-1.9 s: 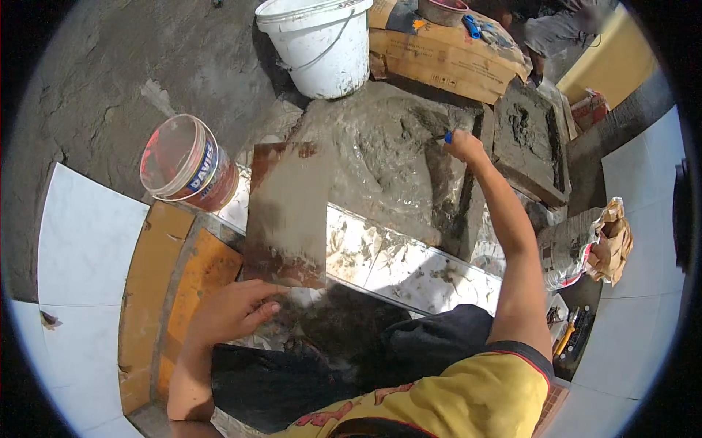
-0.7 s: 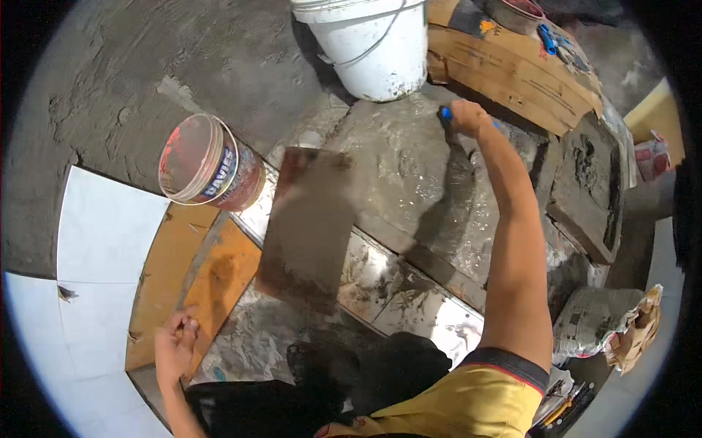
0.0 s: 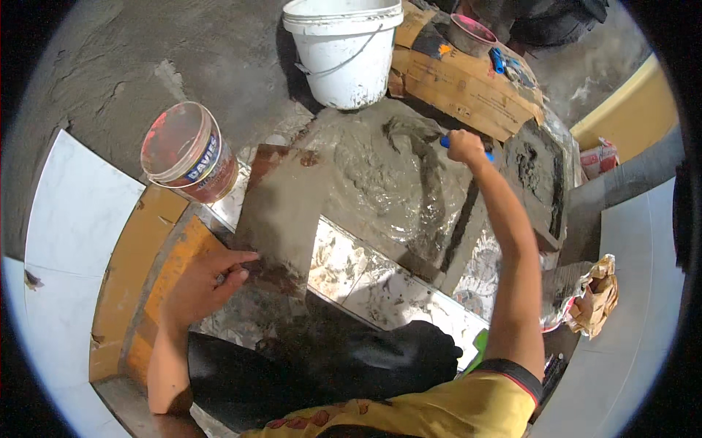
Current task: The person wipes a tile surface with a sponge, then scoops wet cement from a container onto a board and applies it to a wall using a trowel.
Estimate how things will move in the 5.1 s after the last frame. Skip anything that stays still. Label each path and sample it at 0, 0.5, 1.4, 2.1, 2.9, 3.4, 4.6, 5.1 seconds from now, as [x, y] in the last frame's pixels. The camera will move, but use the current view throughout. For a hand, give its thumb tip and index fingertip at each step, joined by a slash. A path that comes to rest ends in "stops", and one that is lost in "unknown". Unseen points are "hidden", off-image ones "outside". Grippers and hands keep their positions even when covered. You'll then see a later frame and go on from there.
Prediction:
blue-handled trowel: [442, 141] [405, 152] [467, 181] [450, 181] [440, 160] [430, 172] [459, 200] [454, 231]
left hand: [243, 273]/[250, 254] [252, 266]/[259, 254] [261, 268]/[270, 254] [253, 258]/[263, 244] [243, 237]/[250, 227] [244, 235]/[252, 226] [251, 253]/[262, 240] [244, 252]/[256, 239]
right hand: [455, 147]/[453, 140] [422, 155]/[421, 151] [468, 191]/[471, 189] [446, 197]/[454, 189] [430, 161]/[443, 176] [426, 162]/[428, 170] [448, 208]/[457, 211] [436, 241]/[447, 240]

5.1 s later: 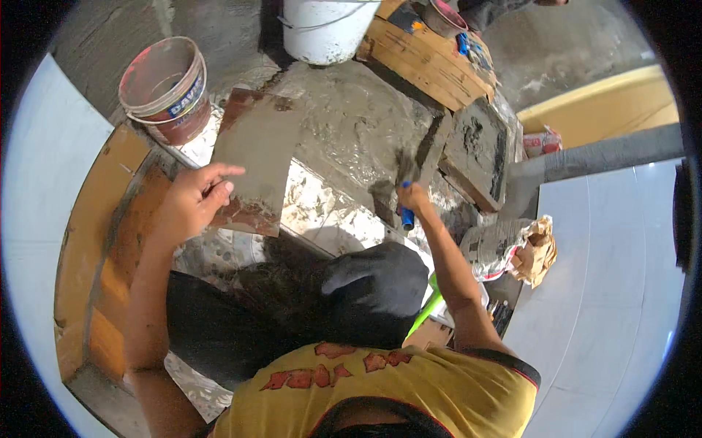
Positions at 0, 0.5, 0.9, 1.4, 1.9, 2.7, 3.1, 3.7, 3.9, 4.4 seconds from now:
blue-handled trowel: [406, 183] [385, 161] [383, 137] [399, 209] [384, 167] [398, 139] [382, 159] [353, 153] [391, 150] [367, 155]
left hand: [232, 184]/[243, 171] [252, 180]/[262, 169] [226, 173]/[234, 162] [225, 168]/[231, 157] [221, 171]/[230, 159] [210, 177]/[219, 164] [221, 179]/[229, 167] [207, 174]/[215, 162] [188, 167]/[194, 155] [194, 150]/[200, 143]
right hand: [389, 190]/[399, 191] [380, 171]/[389, 178] [380, 149]/[393, 146] [396, 209]/[405, 207] [382, 171]/[393, 178] [391, 144]/[403, 148] [376, 161]/[380, 168] [347, 159]/[348, 168] [386, 154]/[387, 160] [367, 155]/[370, 169]

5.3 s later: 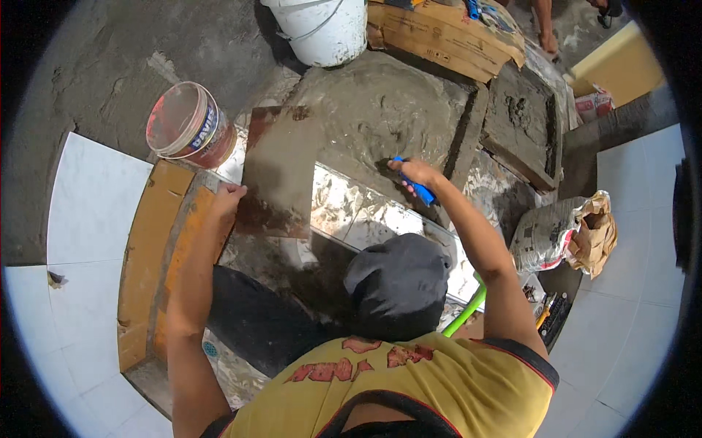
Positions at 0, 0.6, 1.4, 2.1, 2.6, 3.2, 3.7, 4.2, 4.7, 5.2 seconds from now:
blue-handled trowel: [395, 160] [451, 130] [433, 152] [421, 150] [416, 108] [432, 78] [451, 153] [452, 102] [531, 101] [430, 74]
cement-smeared brown board: [278, 172] [271, 134] [282, 166] [301, 137] [376, 113] [366, 107] [341, 108] [365, 120] [352, 100] [211, 104]
left hand: [244, 182]/[237, 184] [230, 180]/[232, 157] [230, 162]/[254, 160] [283, 166]/[292, 152] [369, 139]/[366, 136] [303, 122]/[329, 102] [283, 129]/[291, 121] [288, 133]/[312, 112] [290, 129]/[296, 135] [181, 191]/[188, 156]
right hand: [393, 155]/[403, 171] [446, 141]/[453, 133] [419, 153]/[428, 160] [418, 141]/[420, 150] [419, 117]/[434, 118] [437, 108]/[430, 83] [458, 159]/[460, 145] [453, 96]/[455, 122] [522, 101]/[522, 110] [419, 77]/[424, 79]

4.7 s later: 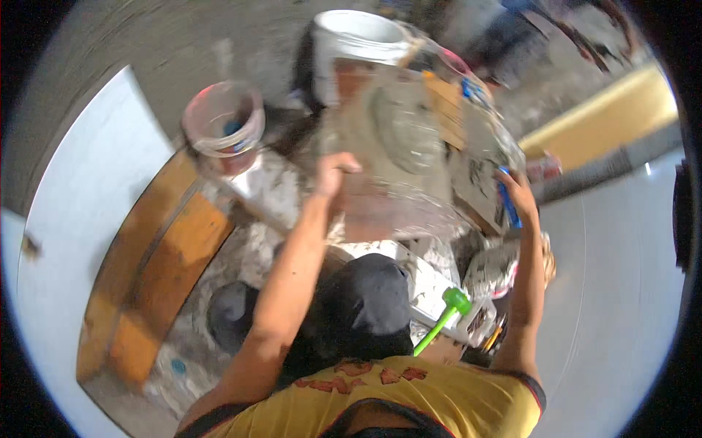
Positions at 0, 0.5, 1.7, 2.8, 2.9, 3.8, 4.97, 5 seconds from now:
blue-handled trowel: [502, 171] [439, 143] [158, 81] hidden hidden [211, 64] hidden hidden
cement-smeared brown board: [392, 151] [326, 121] [141, 220] [165, 212] [168, 213] [148, 169] [187, 217] [190, 216]
left hand: [348, 161]/[351, 168] [297, 185]/[303, 158] [164, 285]/[140, 240] [184, 265]/[170, 217] [184, 267]/[169, 221] [182, 259]/[147, 202] [206, 271]/[180, 224] [206, 269]/[182, 224]
right hand: [497, 171]/[494, 175] [434, 144]/[433, 145] [152, 99]/[155, 72] unknown

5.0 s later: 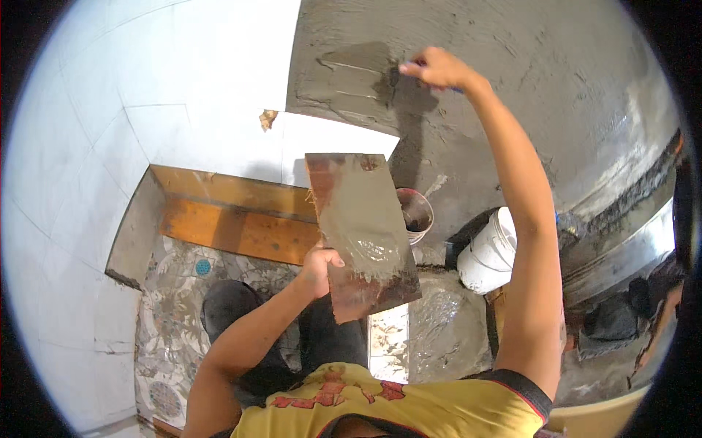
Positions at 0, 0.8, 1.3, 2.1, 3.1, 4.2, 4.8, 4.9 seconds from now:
blue-handled trowel: [405, 67] [448, 166] [443, 258] [427, 153] [475, 93] [497, 325] [493, 358] [479, 356]
cement-smeared brown board: [361, 234] [352, 219] [338, 187] [365, 242] [355, 226] [449, 324] [448, 337] [452, 338]
left hand: [339, 259]/[351, 232] [330, 240]/[346, 216] [313, 220]/[320, 188] [343, 272]/[350, 239] [336, 258]/[343, 227] [425, 311]/[431, 306] [428, 321]/[426, 322] [435, 324]/[430, 325]
right hand: [406, 67]/[419, 72] [442, 167]/[455, 157] [437, 264]/[444, 244] [424, 156]/[433, 147] [468, 92]/[478, 92] [504, 316]/[493, 327] [491, 360]/[490, 360] [473, 359]/[474, 355]

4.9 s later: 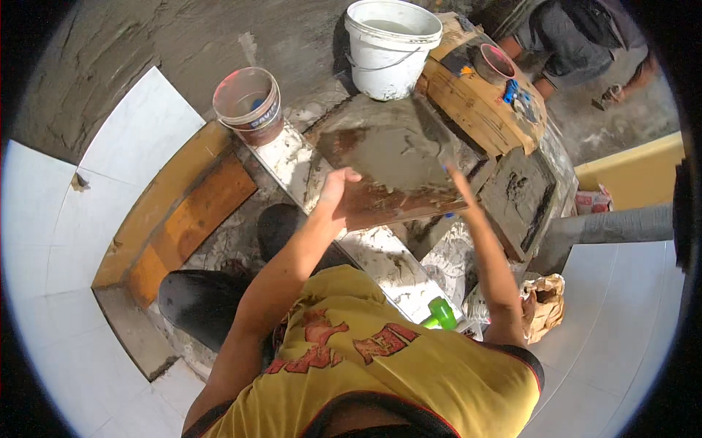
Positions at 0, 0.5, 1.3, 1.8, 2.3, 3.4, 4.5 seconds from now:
blue-handled trowel: [448, 164] [435, 236] [430, 160] [423, 179] [422, 165] [440, 179] [323, 146]
cement-smeared brown board: [388, 173] [367, 166] [331, 196] [318, 197] [328, 184] [340, 161] [169, 166]
left hand: [353, 175]/[355, 176] [339, 163]/[347, 159] [298, 209]/[301, 202] [290, 217]/[292, 208] [314, 205]/[321, 192] [315, 191]/[329, 175] [155, 212]/[152, 178]
right hand: [442, 173]/[442, 165] [435, 242]/[439, 228] [431, 169]/[436, 165] [423, 188]/[428, 184] [422, 172]/[427, 174] [434, 177]/[441, 181] [316, 161]/[322, 133]

